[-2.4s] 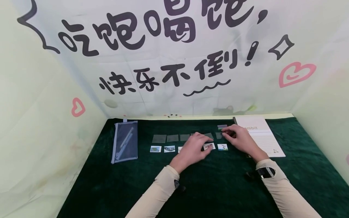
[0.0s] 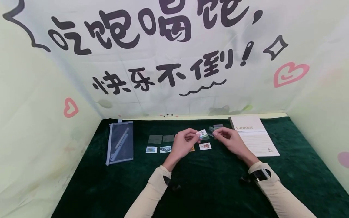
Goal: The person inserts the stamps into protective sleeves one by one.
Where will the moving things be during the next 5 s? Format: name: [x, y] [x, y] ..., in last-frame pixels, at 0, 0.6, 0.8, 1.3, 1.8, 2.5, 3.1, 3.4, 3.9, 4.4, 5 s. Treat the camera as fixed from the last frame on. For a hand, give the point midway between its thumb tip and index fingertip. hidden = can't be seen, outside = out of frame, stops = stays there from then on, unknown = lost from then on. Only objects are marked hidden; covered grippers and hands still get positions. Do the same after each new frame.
clear plastic stamp sleeve: [212, 131] [206, 135] [205, 136] stops
right hand: [215, 134] [211, 141] stops

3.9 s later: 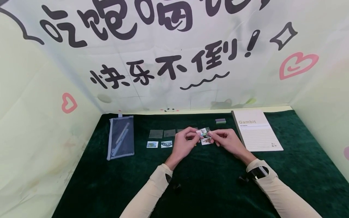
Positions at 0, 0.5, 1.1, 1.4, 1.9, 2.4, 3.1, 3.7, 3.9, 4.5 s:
white stamp with green and black picture: [202, 132] [203, 134] [204, 134] [204, 134] [205, 137] [206, 136] [208, 138] stops
clear plastic stamp sleeve: [206, 133] [206, 133] [205, 134] [206, 134] [206, 137] [207, 136] [208, 138] stops
left hand: [201, 133] [202, 135] [202, 135] [203, 136] [204, 137] stops

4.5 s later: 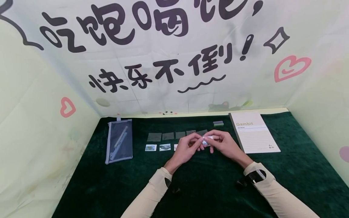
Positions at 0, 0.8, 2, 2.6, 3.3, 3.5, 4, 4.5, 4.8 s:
white stamp with green and black picture: [207, 140] [210, 141] [218, 141] hidden hidden hidden hidden hidden hidden
white stamp with reddish-brown picture: hidden hidden [209, 144] [203, 147] [203, 144] [198, 140] [191, 141] stops
clear plastic stamp sleeve: [207, 140] [210, 141] [218, 141] hidden hidden hidden hidden hidden hidden
clear plastic stamp sleeve: [202, 133] [202, 133] [202, 133] [202, 133] [205, 133] [204, 135] [202, 145] stops
left hand: [204, 140] [207, 142] [209, 143] [204, 144] [202, 142] [197, 139] [188, 139] stops
right hand: [206, 138] [212, 138] [219, 138] [206, 133] [205, 134] [206, 136] [205, 145] stops

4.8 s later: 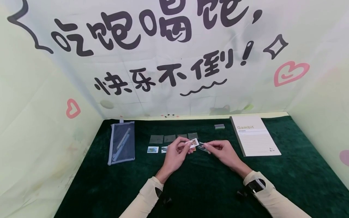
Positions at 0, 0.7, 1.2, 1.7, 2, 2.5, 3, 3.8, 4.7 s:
white stamp with reddish-brown picture: [193, 143] [193, 143] [194, 144] [195, 146] [195, 146] [196, 146] [198, 149] [199, 150] [201, 151]
left hand: [191, 143] [192, 143] [192, 143] [194, 145] [194, 145] [194, 146] [196, 149] [196, 149] [198, 152]

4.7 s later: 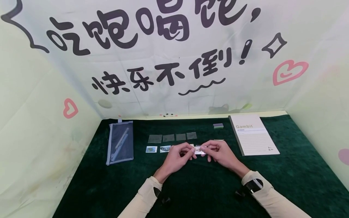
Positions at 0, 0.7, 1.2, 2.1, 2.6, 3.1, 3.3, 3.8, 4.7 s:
white stamp with reddish-brown picture: [199, 150] [200, 150] [200, 150] [206, 144] [206, 146] [206, 144] [206, 144] hidden hidden
clear plastic stamp sleeve: [200, 150] [201, 150] [201, 150] [207, 144] [206, 146] [206, 144] [206, 144] hidden hidden
left hand: [196, 151] [198, 154] [199, 155] [192, 145] [190, 148] [191, 149] [193, 148] stops
right hand: [202, 148] [203, 148] [203, 148] [207, 141] [205, 144] [206, 143] [204, 142] [194, 135] [193, 135]

